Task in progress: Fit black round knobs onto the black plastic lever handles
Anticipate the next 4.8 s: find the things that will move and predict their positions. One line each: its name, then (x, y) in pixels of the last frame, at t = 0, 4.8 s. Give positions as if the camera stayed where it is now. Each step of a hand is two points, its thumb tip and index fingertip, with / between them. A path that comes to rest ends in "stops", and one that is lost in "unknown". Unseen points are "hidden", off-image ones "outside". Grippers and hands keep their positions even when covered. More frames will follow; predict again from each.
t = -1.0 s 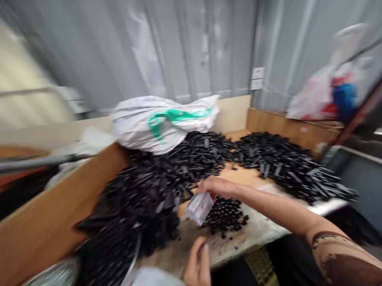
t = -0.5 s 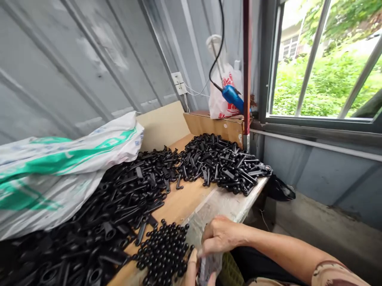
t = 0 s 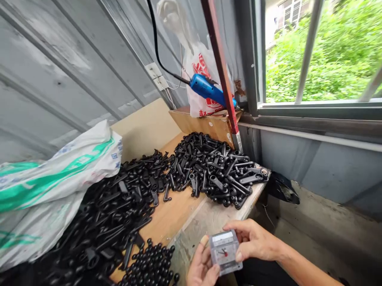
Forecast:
small clear plastic alarm clock: (225, 252) outside
right hand: (239, 266)/(225, 238) outside

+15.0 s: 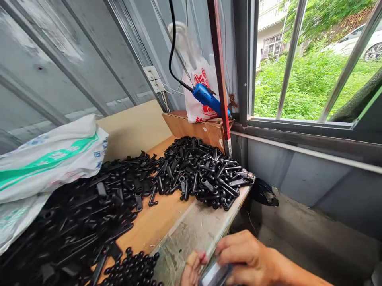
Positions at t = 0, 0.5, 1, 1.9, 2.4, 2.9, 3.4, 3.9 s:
small clear plastic alarm clock: (214, 273) hidden hidden (214, 195) (214, 192) (210, 189) stops
pile of black lever handles with knobs: (200, 171) (200, 171) (198, 169) (187, 168) (186, 168) (178, 171) (186, 170) (177, 171)
right hand: (231, 285)/(221, 275) (248, 191)/(252, 165) (231, 188)/(225, 167) (217, 181)/(214, 164) (218, 178)/(213, 165) (197, 161)/(195, 157) (178, 139)/(182, 136) (189, 152)/(190, 150)

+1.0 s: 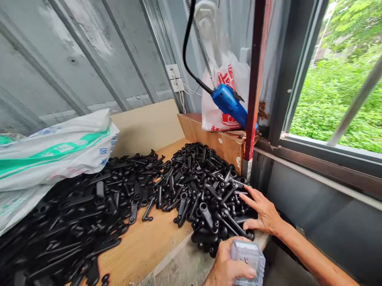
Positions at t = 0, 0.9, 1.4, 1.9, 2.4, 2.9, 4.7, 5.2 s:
small clear plastic alarm clock: hidden (208, 239) (198, 237) (188, 228) (184, 224) (185, 227) hidden (47, 254)
pile of black lever handles with knobs: (204, 193) (192, 187) (190, 185) (181, 187) (191, 183) (179, 188) (199, 178) (203, 177)
right hand: (244, 228)/(240, 195) (227, 212)/(225, 188) (228, 207)/(225, 189) (205, 179)/(203, 173) (188, 147)/(193, 143) (196, 169)/(198, 165) (178, 141)/(175, 133) (183, 141)/(186, 140)

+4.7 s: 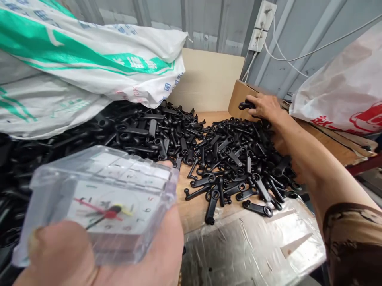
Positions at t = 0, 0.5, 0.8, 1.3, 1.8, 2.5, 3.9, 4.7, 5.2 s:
small clear plastic alarm clock: hidden (171, 188) (225, 175) (249, 141) (262, 113) (260, 117) (262, 120) stops
right hand: (249, 113)/(248, 102) (248, 115)/(246, 116) (254, 141)/(244, 130) (258, 139)/(249, 131) (268, 111)/(268, 109) (269, 114)/(268, 113) outside/(202, 272) outside (194, 282)/(188, 263)

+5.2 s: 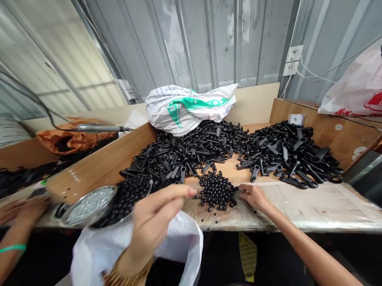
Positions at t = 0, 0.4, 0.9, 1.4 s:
black plastic lever handle: hidden hidden (222, 153) (229, 173)
black round knob: (237, 188) (236, 187) (244, 172) (253, 186)
right hand: (243, 195)/(239, 189) (240, 189)/(237, 190) (244, 174)/(241, 173) (255, 187)/(251, 183)

